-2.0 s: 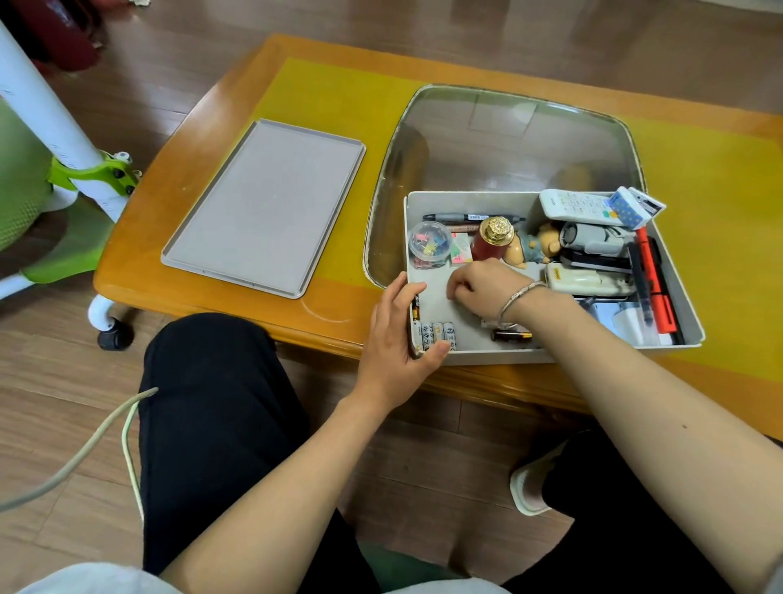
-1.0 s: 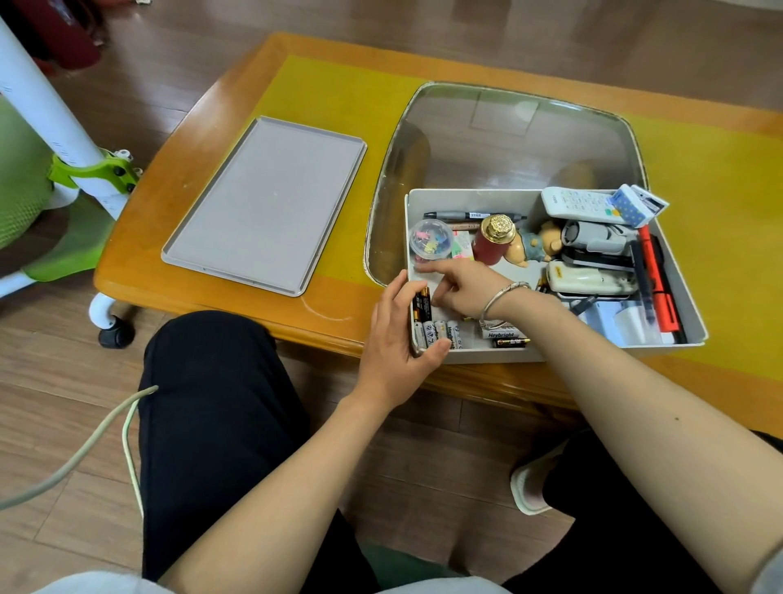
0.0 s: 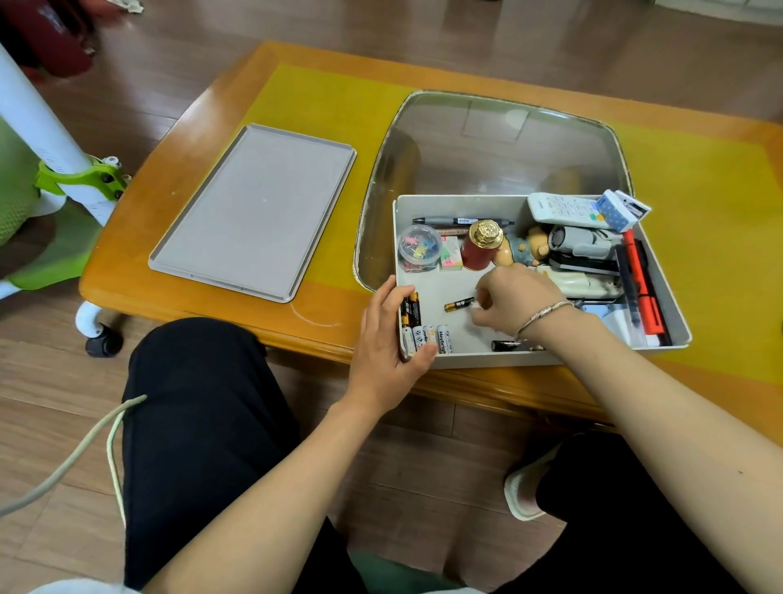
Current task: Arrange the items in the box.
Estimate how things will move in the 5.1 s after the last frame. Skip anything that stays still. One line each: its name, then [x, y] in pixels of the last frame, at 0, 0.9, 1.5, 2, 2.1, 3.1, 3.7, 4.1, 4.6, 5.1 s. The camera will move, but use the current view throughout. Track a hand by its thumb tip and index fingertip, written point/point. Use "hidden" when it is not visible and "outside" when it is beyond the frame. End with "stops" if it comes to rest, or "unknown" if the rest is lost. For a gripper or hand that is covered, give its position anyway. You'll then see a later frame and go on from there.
black and gold battery: [509, 345] [509, 345] [509, 345] [509, 345] [509, 345] hidden [497, 343] [470, 306] [424, 306] [426, 308]
thin black and gold battery: [459, 304] [464, 324] [469, 311] [474, 316] stops
thin black and gold battery: hidden [476, 308] [475, 301] [502, 339] stops
white battery: hidden hidden hidden [492, 328] [492, 327] [462, 339] stops
right hand: [474, 305]/[482, 306] [482, 309]/[475, 305] [476, 316]/[477, 317] [488, 334]/[500, 331] [490, 329]/[500, 328] [472, 336]/[460, 328] [494, 344]/[499, 337] [459, 285]/[460, 287] [437, 294]/[425, 287] [507, 295]/[485, 296]

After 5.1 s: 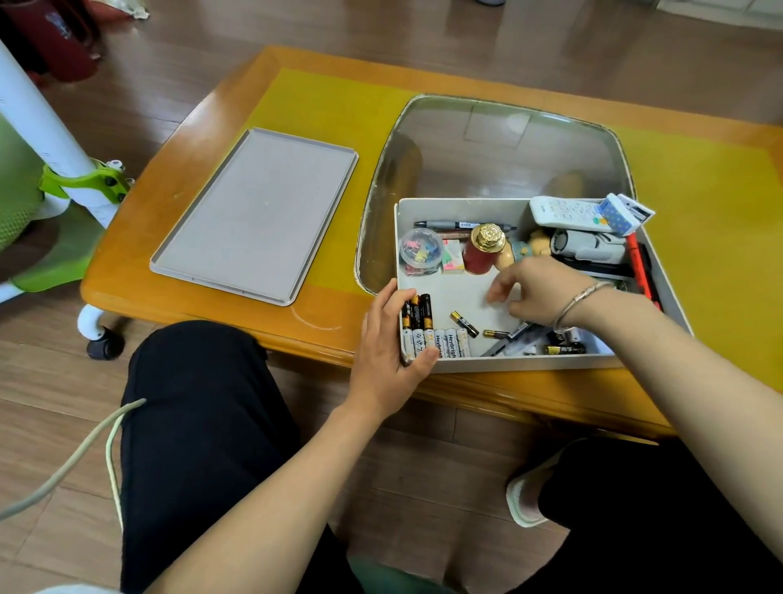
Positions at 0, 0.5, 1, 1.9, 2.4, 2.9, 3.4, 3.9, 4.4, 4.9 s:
thin black and gold battery: [495, 333] [495, 333] [495, 333] [495, 333] [495, 333] [506, 317] [508, 321] stops
white battery: hidden hidden [535, 338] [535, 338] [535, 338] [535, 338] [501, 312] [484, 310] [480, 342] [477, 341]
grey and black pen: [507, 340] [514, 340] [662, 229] [655, 285] [664, 292] [664, 292] [664, 292] [664, 292] [664, 292] hidden
red pen: [639, 266] [639, 266] [639, 266] [639, 266] [639, 266] [639, 266] [639, 266] [639, 266] [639, 266] [616, 264]
right hand: [510, 299]/[487, 300] [530, 330]/[523, 324] [651, 253]/[673, 278] [623, 267]/[664, 261] [523, 347]/[513, 342] [499, 334]/[514, 316] [493, 325]/[516, 326] [486, 321]/[476, 310] [488, 349]/[483, 332] [504, 345]/[512, 335]

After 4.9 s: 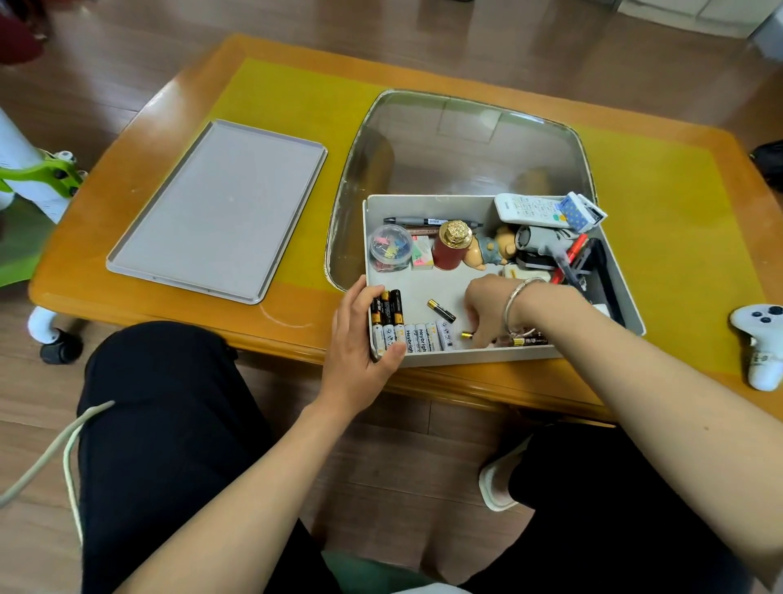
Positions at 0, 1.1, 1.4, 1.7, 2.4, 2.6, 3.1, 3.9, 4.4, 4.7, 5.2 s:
black and gold battery: hidden hidden [460, 286] [411, 297] [407, 306] stops
black and gold battery: hidden hidden hidden hidden hidden hidden hidden hidden [501, 318] [430, 303] [417, 306]
black pen with translucent cap: [566, 269] hidden hidden hidden [453, 331] stops
right hand: [471, 338]/[480, 328] [496, 290]/[494, 274] [464, 293]/[461, 274] [411, 304]/[410, 282] [505, 288]/[509, 298] [518, 329]/[511, 325] [510, 335]/[522, 311] [523, 328]/[510, 332] [482, 301]/[500, 304] [420, 283]/[427, 283] [445, 282]/[434, 282]

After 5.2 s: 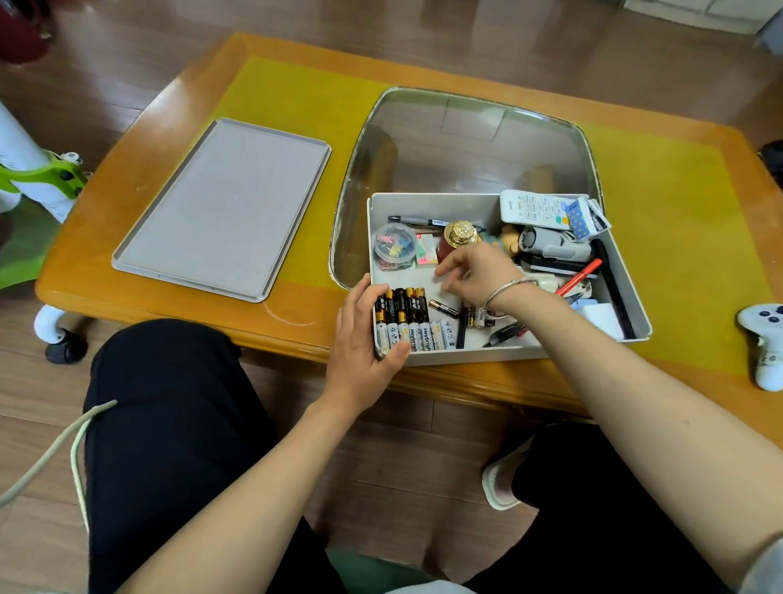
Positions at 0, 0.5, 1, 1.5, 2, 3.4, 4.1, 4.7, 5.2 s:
white battery: [480, 316] [480, 316] [480, 316] [480, 316] [480, 316] [480, 316] [483, 299] [440, 306] [442, 302]
right hand: [449, 280]/[439, 280] [496, 298]/[491, 291] [429, 298]/[428, 289] [424, 297]/[444, 295] [426, 294]/[437, 286] [493, 293]/[492, 294] [475, 312]/[481, 292] [441, 300]/[441, 287] [555, 320]/[542, 325]

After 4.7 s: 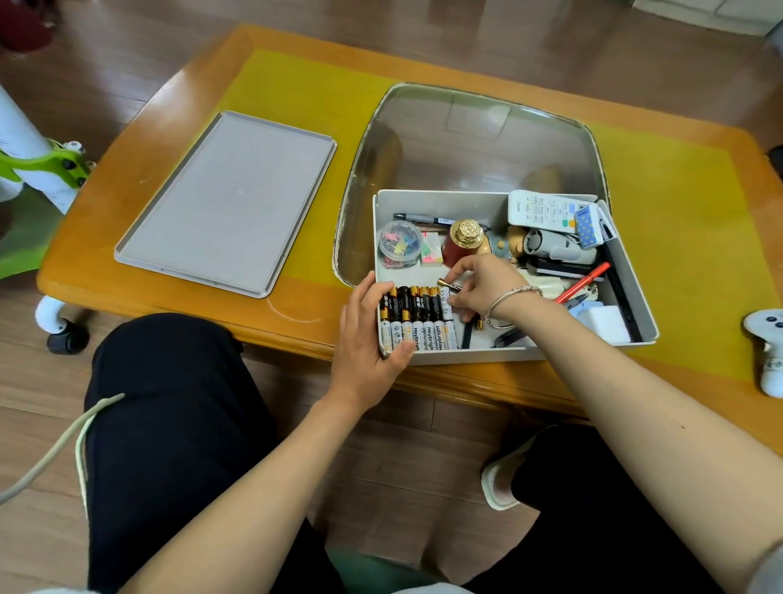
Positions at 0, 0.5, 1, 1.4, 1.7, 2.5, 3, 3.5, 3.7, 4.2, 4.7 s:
white battery: [547, 332] [547, 332] [537, 336] [523, 338] [512, 340] [461, 307] stops
white battery: hidden hidden hidden hidden hidden hidden [512, 326] [461, 336] stops
right hand: [446, 299]/[445, 286] [561, 321]/[547, 327] [542, 335]/[523, 337] [527, 336]/[522, 342] [506, 342]/[523, 339] [523, 333]/[545, 321] [511, 334]/[542, 334] [455, 330]/[468, 340] [458, 340]/[474, 339] [469, 322]/[487, 317] [484, 314]/[469, 315]

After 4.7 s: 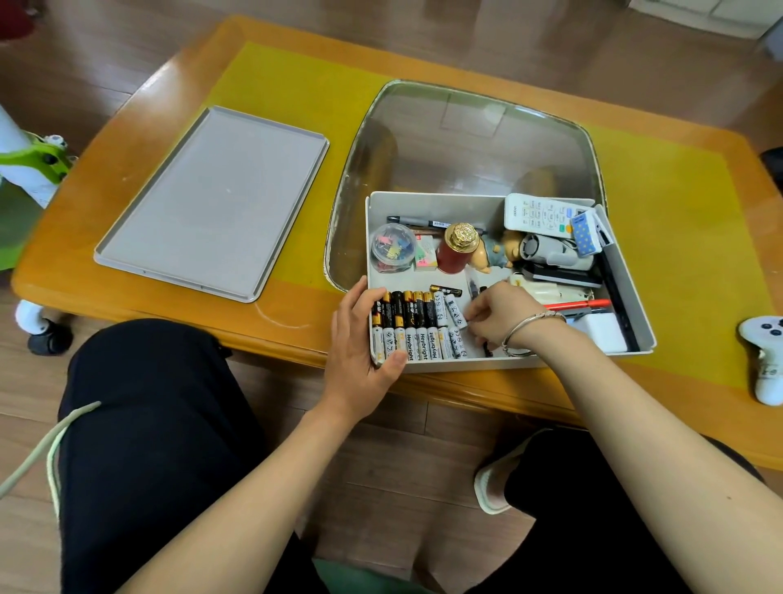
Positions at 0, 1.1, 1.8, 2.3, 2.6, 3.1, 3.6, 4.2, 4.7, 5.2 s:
thin black and gold battery: [445, 289] [445, 289] [445, 289] [445, 289] [444, 287] [478, 331] [465, 344] [465, 344] [465, 344] hidden
thin black and gold battery: hidden [485, 303] [474, 297] [460, 308] [460, 314] [460, 314] [460, 314] [460, 311] hidden hidden
right hand: [478, 321]/[463, 321] [504, 290]/[495, 296] [468, 307]/[474, 289] [461, 284]/[461, 277] [457, 289]/[452, 281] [493, 326]/[489, 322] [482, 339]/[469, 312] [460, 318]/[443, 283] [412, 314]/[392, 284] [396, 317]/[378, 289]

